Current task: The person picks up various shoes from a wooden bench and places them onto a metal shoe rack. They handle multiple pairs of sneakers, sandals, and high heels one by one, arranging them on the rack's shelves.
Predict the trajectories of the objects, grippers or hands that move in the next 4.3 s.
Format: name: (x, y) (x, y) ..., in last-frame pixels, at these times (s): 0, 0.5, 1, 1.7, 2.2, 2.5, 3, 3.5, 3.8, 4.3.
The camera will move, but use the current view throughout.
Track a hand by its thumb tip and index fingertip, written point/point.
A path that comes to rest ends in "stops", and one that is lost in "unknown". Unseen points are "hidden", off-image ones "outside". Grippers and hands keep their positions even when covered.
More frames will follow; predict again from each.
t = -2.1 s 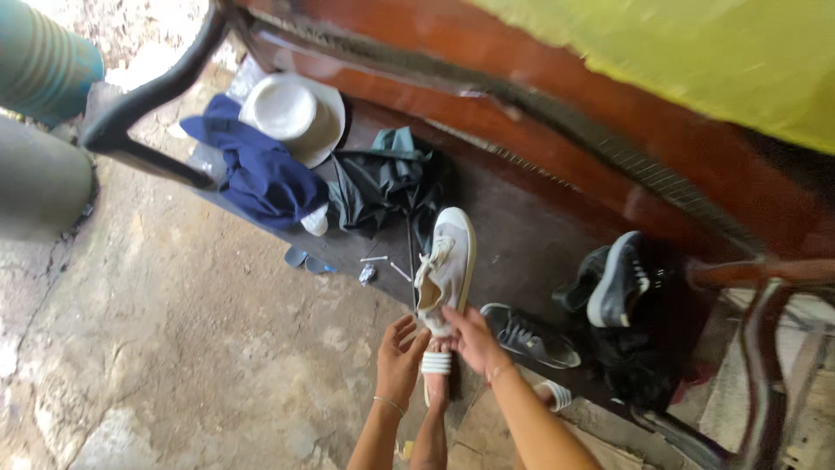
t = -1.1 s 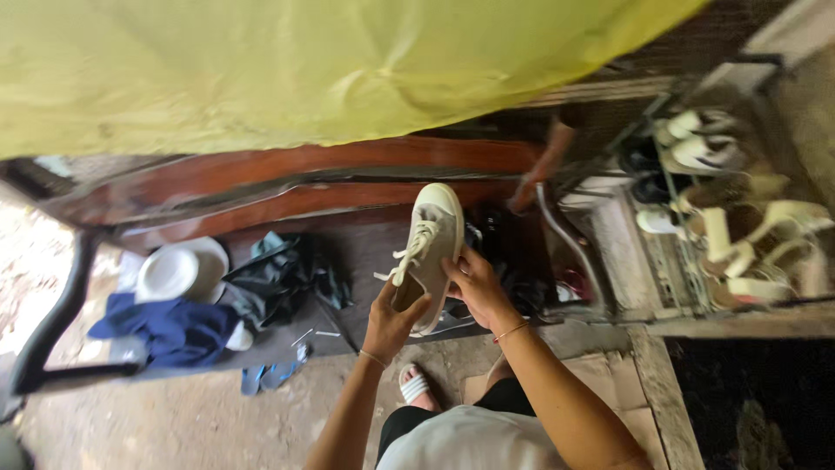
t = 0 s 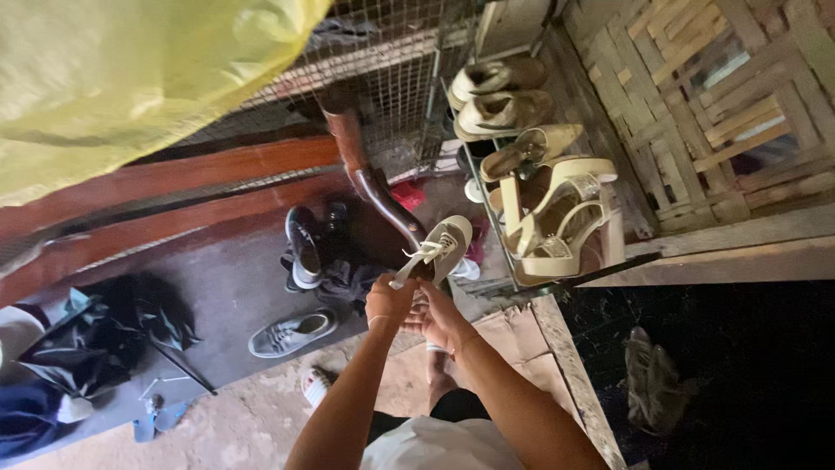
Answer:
light grey canvas sneaker: (438, 253) (468, 254) (492, 232) (507, 220) stops
dark grey lace-up sneaker: (304, 245) (304, 245) (304, 245) (304, 245) (304, 245) (304, 245) (304, 245) (309, 239) (321, 237) (287, 265)
left hand: (415, 282)/(394, 279) (437, 277)/(418, 275) (433, 285)/(420, 277) (438, 287)/(427, 279) (435, 292)/(425, 283) (430, 291)/(418, 282) (354, 311)/(352, 311) (296, 338)/(291, 334) (283, 350)/(282, 346) (295, 326)/(255, 306)
right hand: (421, 280)/(408, 293) (473, 261)/(459, 258) (491, 232)/(490, 227) (519, 223)/(517, 217) (518, 223)/(519, 217) (492, 230)/(502, 226) (356, 262)/(357, 265) (333, 286)/(325, 277) (329, 287)/(322, 276) (295, 285)/(289, 285)

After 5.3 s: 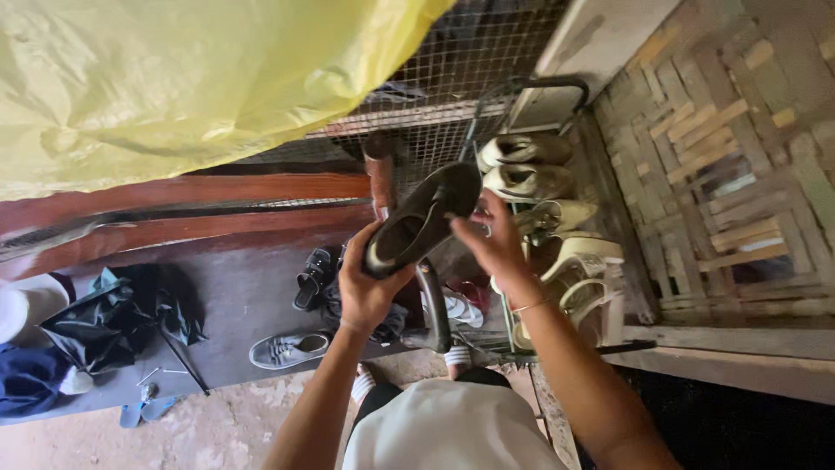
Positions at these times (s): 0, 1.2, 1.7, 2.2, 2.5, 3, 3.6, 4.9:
dark grey lace-up sneaker: (421, 218) (576, 157) (555, 199) stops
left hand: (410, 269)/(378, 227) (556, 165)/(537, 147) (528, 203)/(509, 185) (530, 208)/(511, 195) (526, 215)/(500, 200) (451, 240)/(422, 224) (300, 347)/(285, 344) (295, 373)/(277, 365)
right hand: (457, 222)/(480, 188) (641, 141)/(650, 123) (609, 183)/(615, 179) (612, 176)/(630, 158) (607, 176)/(626, 154) (508, 175)/(503, 167) (340, 296)/(348, 293) (317, 346)/(313, 348)

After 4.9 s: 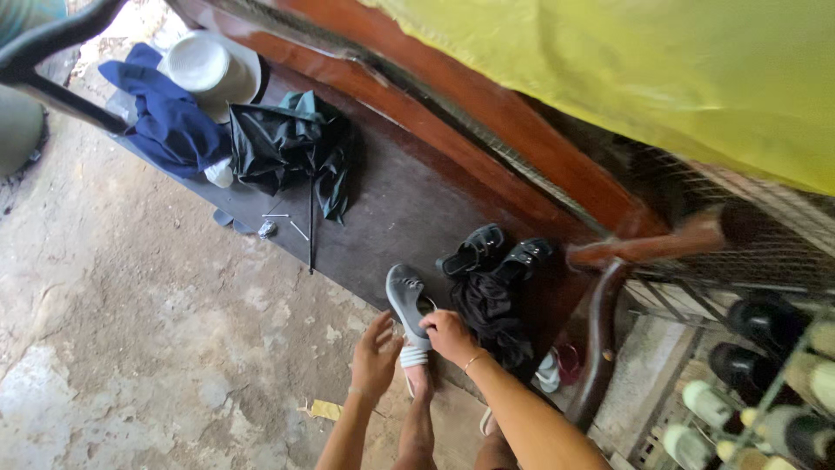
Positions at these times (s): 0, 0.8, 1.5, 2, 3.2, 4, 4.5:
dark grey lace-up sneaker: (799, 437) (799, 437) (799, 437) (799, 437) outside outside outside
dark grey lace-up sneaker: (411, 303) (649, 347) outside outside outside outside outside
left hand: (400, 341)/(388, 314) (651, 411)/(627, 359) outside outside outside outside outside
right hand: (430, 325)/(424, 324) (704, 429)/(696, 384) outside outside outside outside outside

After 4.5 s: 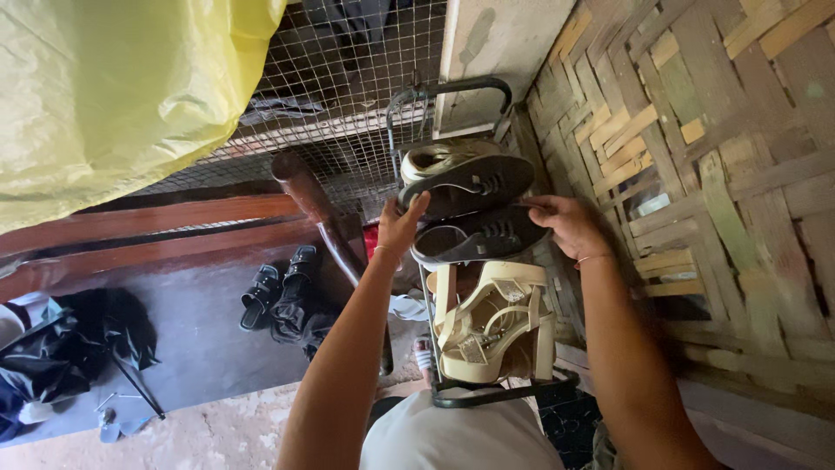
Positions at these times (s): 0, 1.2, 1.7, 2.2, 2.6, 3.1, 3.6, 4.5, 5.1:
dark grey lace-up sneaker: (479, 238) (482, 237) (465, 186) (454, 180) (459, 177) (451, 180) (419, 185) stops
dark grey lace-up sneaker: (467, 184) (451, 113) (426, 126) stops
left hand: (425, 198)/(417, 199) (422, 137)/(398, 119) (402, 154)/(392, 157) (426, 191)/(383, 164) (424, 197)/(387, 164) (380, 236)/(339, 210) (268, 315)/(233, 309) (190, 389)/(181, 384) (186, 393)/(181, 387)
right hand: (530, 213)/(524, 203) (532, 215)/(532, 204) (529, 165)/(520, 161) (501, 170)/(513, 159) (496, 172)/(506, 155) (474, 170)/(497, 145) (329, 207)/(321, 178) (279, 330)/(280, 317) (265, 326)/(260, 305)

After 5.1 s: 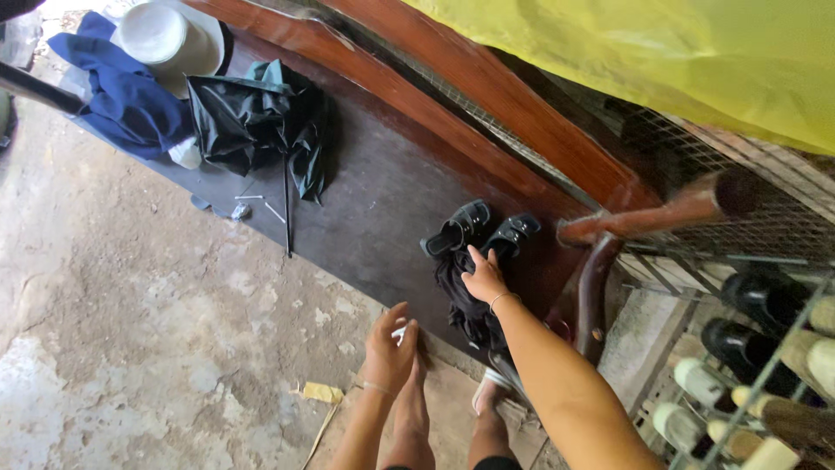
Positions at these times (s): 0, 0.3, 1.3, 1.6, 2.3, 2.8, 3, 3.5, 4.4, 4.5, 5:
black buckled sandal: (455, 230) (458, 229) (488, 286) (563, 331) outside outside outside outside outside outside outside
left hand: (414, 321)/(406, 304) (410, 322)/(403, 306) (481, 349)/(439, 308) (546, 394)/(519, 351) outside outside outside (830, 449)/(833, 407) (822, 464)/(823, 417) (824, 466)/(824, 416) outside
right hand: (465, 273)/(471, 244) (448, 251)/(454, 232) (518, 310)/(513, 306) (604, 367)/(592, 353) outside outside outside outside outside outside outside

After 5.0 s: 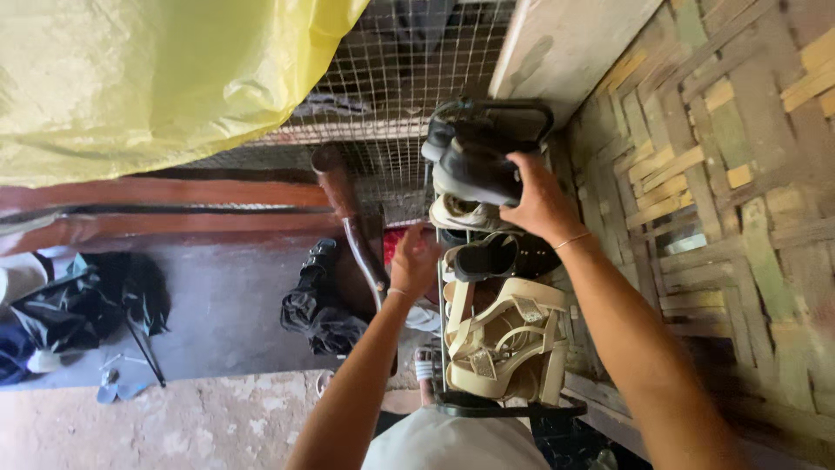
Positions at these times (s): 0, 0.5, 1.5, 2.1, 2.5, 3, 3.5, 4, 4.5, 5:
black leather shoe: (439, 190) (439, 190) (439, 190) (439, 190) (436, 184) (423, 194) (367, 220) (274, 271) (195, 300) (202, 283)
left hand: (439, 248)/(421, 223) (427, 223)/(408, 202) (388, 243)/(379, 224) (341, 256)/(340, 248) (335, 260)/(338, 252) (335, 264)/(336, 255) (320, 281)/(314, 256) (300, 319)/(287, 292) (244, 332)/(232, 323) (221, 307)/(220, 300)
right hand: (499, 206)/(510, 154) (492, 192)/(503, 140) (387, 235)/(380, 224) (410, 219)/(446, 191) (419, 200)/(448, 179) (409, 209)/(414, 212) (350, 248)/(358, 250) (296, 310)/(295, 301) (220, 320)/(206, 306) (241, 309)/(243, 298)

